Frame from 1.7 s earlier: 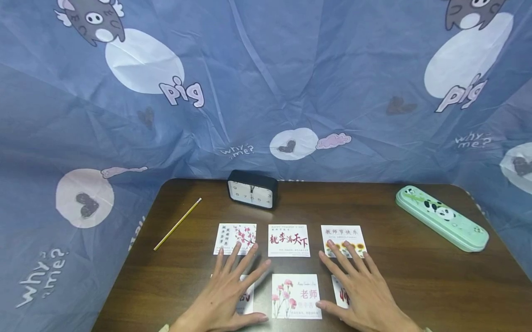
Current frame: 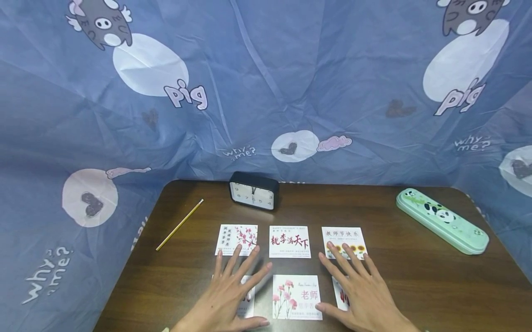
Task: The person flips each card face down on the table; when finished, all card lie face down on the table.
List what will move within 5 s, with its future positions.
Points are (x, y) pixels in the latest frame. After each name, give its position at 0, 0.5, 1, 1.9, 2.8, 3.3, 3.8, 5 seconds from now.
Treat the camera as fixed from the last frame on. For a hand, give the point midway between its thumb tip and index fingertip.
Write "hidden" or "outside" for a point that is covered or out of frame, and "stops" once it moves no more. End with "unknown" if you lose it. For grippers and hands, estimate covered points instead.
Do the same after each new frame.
right hand: (313, 273) (314, 272) (312, 260) (263, 252) (254, 244) (255, 237) (246, 233) (247, 230)

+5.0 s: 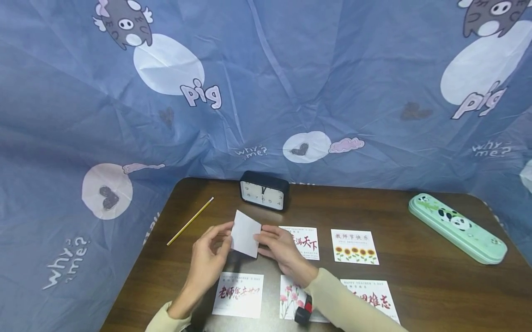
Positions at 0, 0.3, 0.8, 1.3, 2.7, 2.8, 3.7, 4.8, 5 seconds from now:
left hand: (232, 228) (226, 230) (225, 234) (228, 239) (268, 234) (273, 236) (284, 242) (287, 242) (290, 238)
right hand: (256, 229) (261, 230) (262, 230) (262, 232) (303, 228) (309, 229) (314, 240) (319, 235) (315, 233)

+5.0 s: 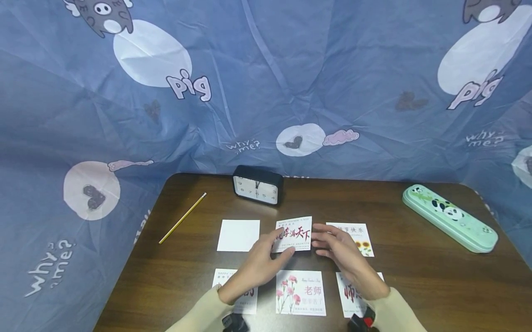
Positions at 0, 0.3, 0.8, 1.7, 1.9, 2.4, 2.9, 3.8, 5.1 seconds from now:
left hand: (285, 233) (290, 229) (290, 225) (272, 224) (272, 227) (271, 232) (272, 234) (273, 231) (330, 235)
right hand: (310, 227) (303, 226) (294, 223) (308, 226) (310, 228) (309, 232) (307, 232) (315, 228) (364, 230)

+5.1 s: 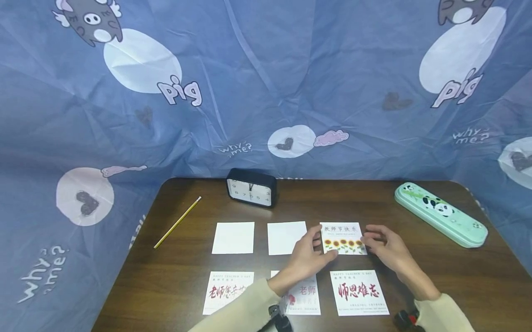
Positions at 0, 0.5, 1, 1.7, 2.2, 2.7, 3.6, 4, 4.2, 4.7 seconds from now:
greeting card with sunflowers: (343, 239) (343, 238) (343, 238) (339, 232) (334, 227) (337, 223) (341, 232) stops
left hand: (323, 235) (327, 235) (329, 235) (334, 229) (330, 222) (319, 219) (320, 232) (321, 232) (321, 233) (316, 239)
right hand: (357, 229) (357, 228) (360, 226) (344, 221) (332, 222) (341, 222) (352, 229) (353, 229) (355, 229) (335, 230)

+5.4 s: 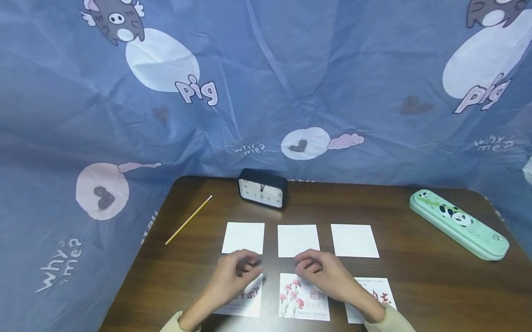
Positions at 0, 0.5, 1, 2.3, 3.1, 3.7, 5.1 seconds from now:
greeting card with thin red calligraphy: (238, 294) (238, 294) (238, 293) (237, 291) (245, 282) (241, 280) (236, 290)
left hand: (260, 258) (235, 268) (226, 273) (241, 281) (244, 273) (223, 267) (218, 281)
right hand: (292, 260) (267, 281) (264, 280) (252, 277) (250, 271) (257, 270) (259, 275)

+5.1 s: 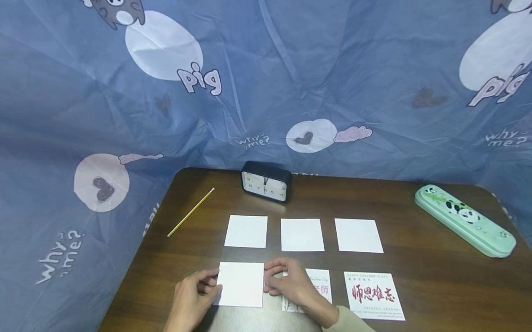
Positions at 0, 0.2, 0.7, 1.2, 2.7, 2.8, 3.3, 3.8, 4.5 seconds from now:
greeting card with pink carnations: (308, 290) (308, 290) (308, 290) (308, 290) (304, 291) (304, 291) (305, 287) (302, 283) (300, 281)
left hand: (221, 274) (221, 273) (221, 272) (235, 261) (282, 274) (282, 275) (285, 276) (295, 275) (295, 270)
right hand: (262, 269) (262, 269) (263, 269) (288, 258) (328, 274) (328, 274) (328, 268) (314, 268) (301, 268)

